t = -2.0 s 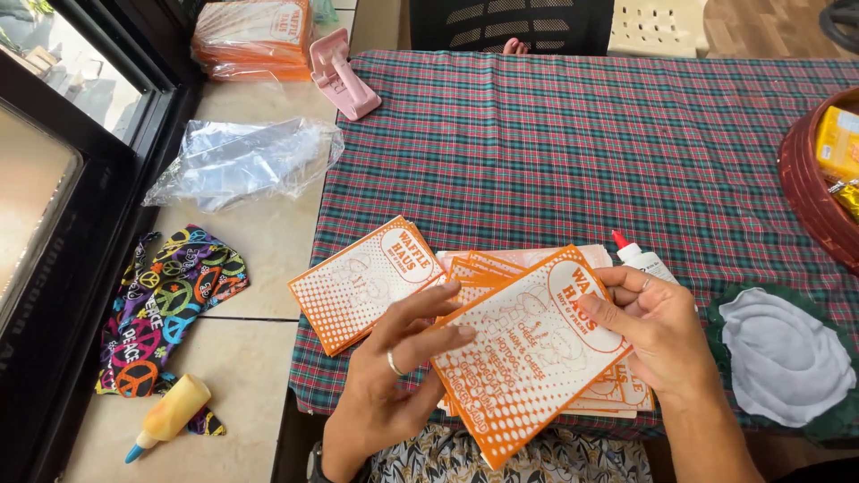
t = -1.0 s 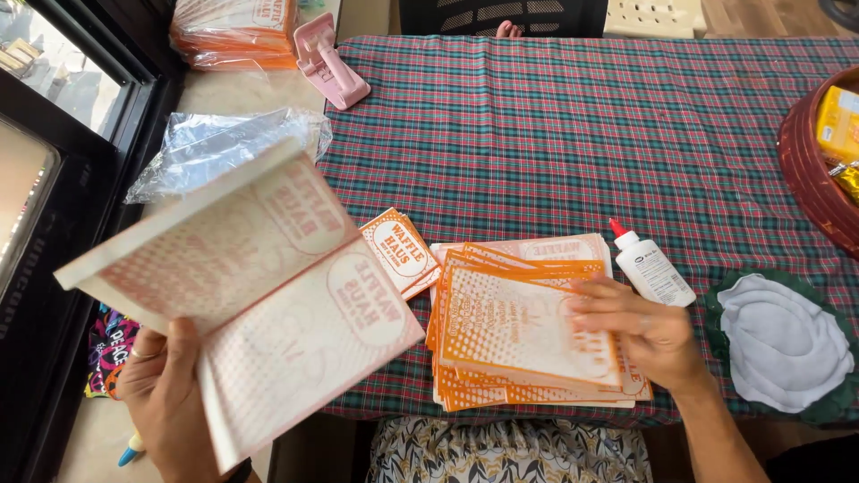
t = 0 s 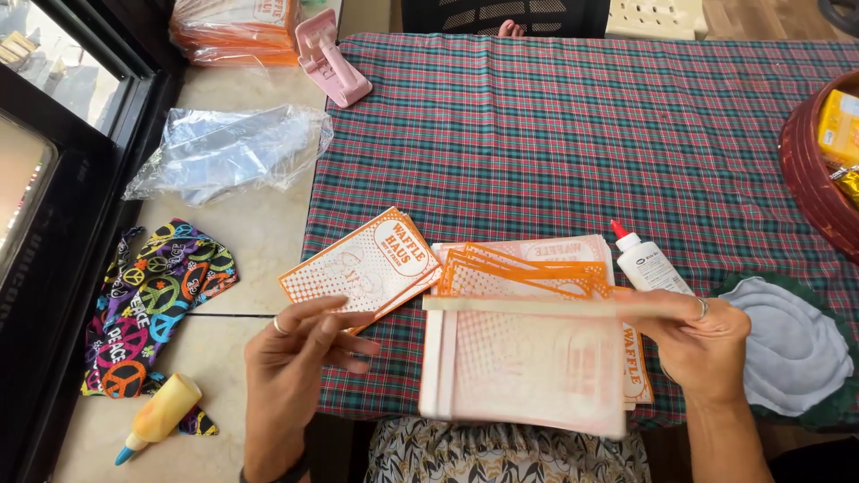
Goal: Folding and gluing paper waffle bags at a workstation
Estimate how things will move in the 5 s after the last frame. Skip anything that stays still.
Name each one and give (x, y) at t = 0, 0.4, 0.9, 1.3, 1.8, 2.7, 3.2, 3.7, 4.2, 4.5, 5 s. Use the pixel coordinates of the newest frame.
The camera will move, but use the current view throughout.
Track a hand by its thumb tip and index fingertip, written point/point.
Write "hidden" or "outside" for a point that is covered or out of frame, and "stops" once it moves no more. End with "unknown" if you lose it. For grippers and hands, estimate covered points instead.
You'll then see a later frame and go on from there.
bunch of orange and white waffle bags: (526, 360) (500, 354) (372, 332) (522, 355) (270, 303) (472, 349) (312, 320) (514, 362) (262, 284) (451, 302) (546, 334)
orange and white waffle bag: hidden hidden hidden hidden hidden (538, 355) (554, 346) hidden hidden hidden hidden
left hand: (334, 321)/(347, 303) (394, 328)/(409, 322) (292, 307)/(280, 314) (423, 316)/(434, 303) (193, 313)/(192, 308) (393, 327)/(393, 304) (250, 321)/(243, 323) (421, 325)/(414, 309) (193, 308)/(177, 292) (314, 317)/(379, 274) (481, 310)/(520, 294)
right hand: (623, 314)/(626, 304) (614, 303)/(627, 288) (593, 326)/(574, 319) (604, 322)/(620, 295) (609, 334)/(575, 328) (611, 316)/(614, 281) (641, 308)/(627, 301) (675, 360)/(628, 270) (622, 323)/(605, 325) (670, 319)/(647, 327) (692, 358)/(648, 363)

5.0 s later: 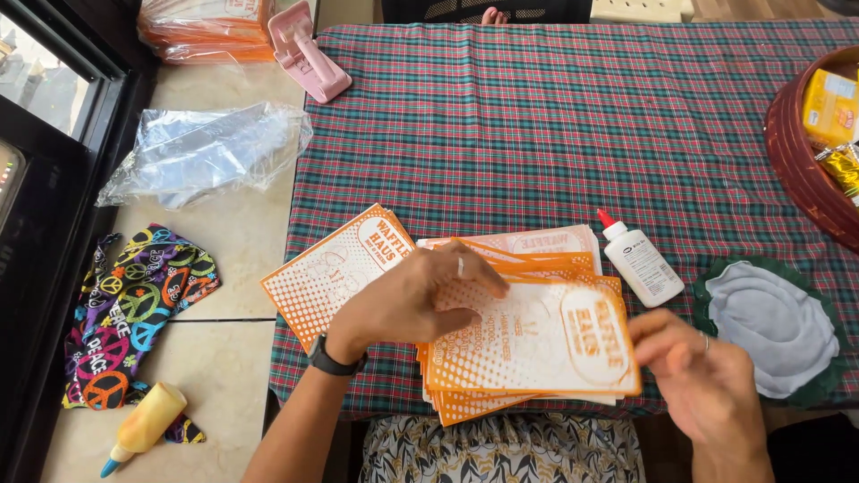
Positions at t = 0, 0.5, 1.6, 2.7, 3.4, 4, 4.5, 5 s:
bunch of orange and white waffle bags: (338, 272) (338, 272) (336, 266) (511, 371) (538, 359) (372, 330) (491, 353) (403, 349)
left hand: (463, 314)/(501, 296) (503, 345)/(490, 278) (296, 331)/(321, 285) (429, 401)/(430, 383) (466, 341)/(470, 362) (284, 308)/(300, 306) (382, 312)/(393, 312) (334, 306)/(334, 332)
right hand: (677, 355)/(634, 360) (508, 357)/(500, 291) (538, 368)/(523, 286) (581, 317)/(530, 254) (620, 342)/(620, 306) (633, 309)/(653, 279) (626, 324)/(602, 270) (625, 310)/(640, 278)

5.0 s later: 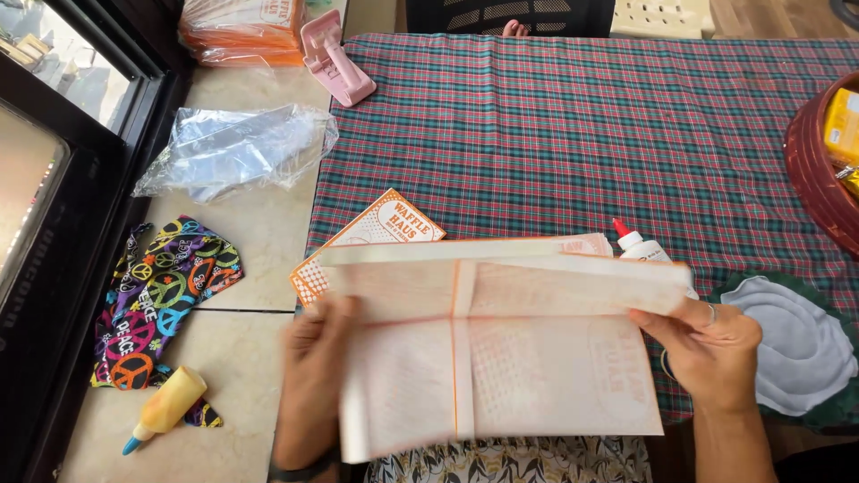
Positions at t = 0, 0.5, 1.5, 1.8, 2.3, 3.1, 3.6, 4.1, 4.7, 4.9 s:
bunch of orange and white waffle bags: (416, 349) (486, 358) (500, 355) (543, 361) (317, 309) (415, 348) (487, 329) (540, 321) (519, 315) (519, 315)
left hand: (351, 303)/(350, 329) (380, 316)/(385, 332) (396, 314)/(408, 318) (435, 310)/(444, 334) (223, 298)/(235, 306) (342, 295)/(357, 315) (377, 287)/(382, 303) (452, 302)/(500, 299) (515, 342)/(507, 284) (514, 343)/(505, 287)
right hand: (636, 320)/(652, 290) (634, 338)/(610, 292) (628, 356)/(609, 288) (622, 328)/(633, 286) (621, 333)/(580, 332) (645, 322)/(666, 304) (657, 318)/(634, 272) (616, 338)/(583, 336) (559, 349)/(539, 292) (530, 359)/(530, 295)

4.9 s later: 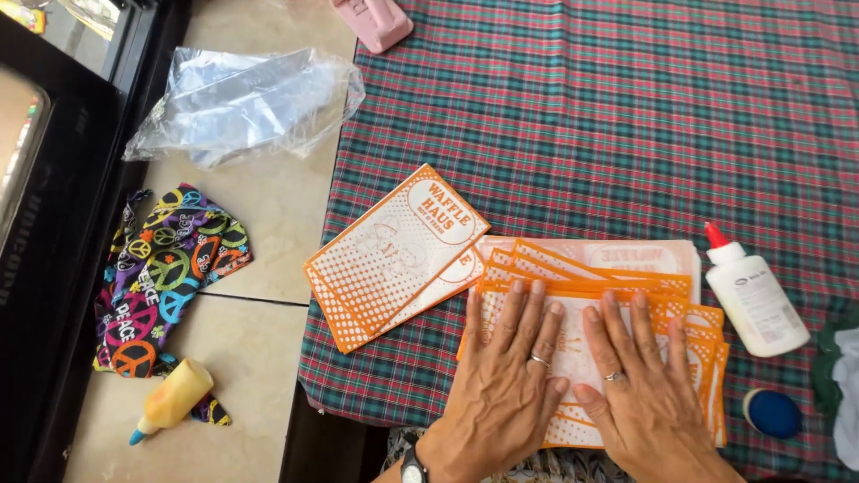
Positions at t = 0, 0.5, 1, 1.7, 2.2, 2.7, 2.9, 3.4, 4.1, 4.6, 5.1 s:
bunch of orange and white waffle bags: (396, 248) (396, 248) (397, 270) (654, 455) (678, 449) (664, 424) (645, 421) (345, 328) (540, 389) (500, 362) (595, 403)
left hand: (567, 379)/(560, 305) (407, 321)/(385, 247) (379, 326)/(370, 280) (526, 474)/(553, 362) (575, 457)/(622, 392) (529, 350)/(541, 332) (514, 349)/(528, 329) (252, 305)/(254, 306) (438, 328)/(438, 328) (390, 321)/(379, 328) (482, 345)/(490, 329)
right hand: (578, 388)/(589, 315) (576, 391)/(596, 302) (582, 405)/(600, 303) (708, 363)/(738, 310) (703, 367)/(703, 311) (712, 368)/(753, 345) (724, 369)/(760, 332) (707, 384)/(640, 371) (721, 355)/(737, 331) (712, 367)/(695, 341) (704, 362)/(730, 330)

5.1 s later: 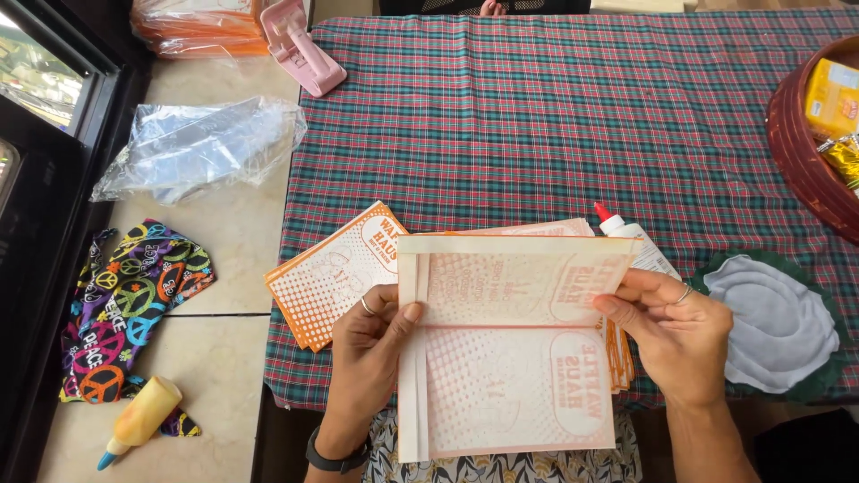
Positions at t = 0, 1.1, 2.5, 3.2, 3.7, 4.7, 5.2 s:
bunch of orange and white waffle bags: (510, 342) (509, 333) (512, 316) (506, 316) (506, 316) hidden hidden
bunch of orange and white waffle bags: (333, 272) (333, 272) (333, 272) (333, 272) (348, 267) (507, 312) (491, 343)
left hand: (416, 310)/(424, 299) (411, 305)/(419, 294) (445, 300)/(475, 253) (484, 327)/(459, 262) (348, 330)/(330, 282) (438, 381)/(439, 283) (408, 306)/(412, 288)
right hand: (599, 305)/(614, 277) (590, 304)/(600, 273) (576, 309)/(557, 279) (486, 357)/(489, 283) (504, 350)/(505, 276) (579, 278)/(579, 250) (680, 261)/(582, 234)

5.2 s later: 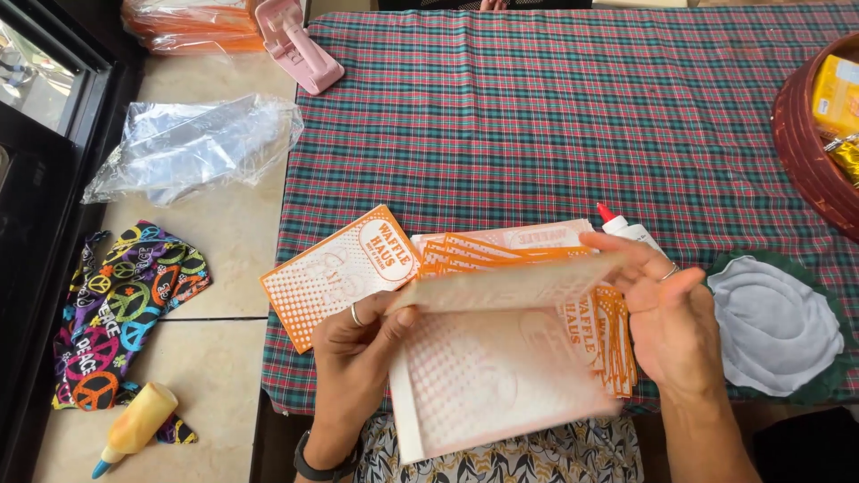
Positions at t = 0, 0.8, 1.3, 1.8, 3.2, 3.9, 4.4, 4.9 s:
bunch of orange and white waffle bags: (497, 356) (269, 305) (506, 341) (316, 318) (334, 331) (400, 358) (341, 273) (329, 260)
orange and white waffle bag: hidden hidden hidden hidden hidden (536, 361) (531, 333) (528, 332)
left hand: (410, 316)/(414, 297) (196, 315)/(198, 323) (415, 308)/(425, 302) (248, 306)/(252, 296) (249, 320)/(245, 313) (344, 309)/(332, 332) (317, 278)/(303, 285) (562, 479)/outside
right hand: (691, 271)/(588, 240) (612, 318)/(603, 313) (583, 315)/(603, 288) (618, 313)/(605, 314) (589, 312)/(566, 309) (615, 309)/(638, 288) (590, 326)/(568, 321) (533, 321)/(526, 238)

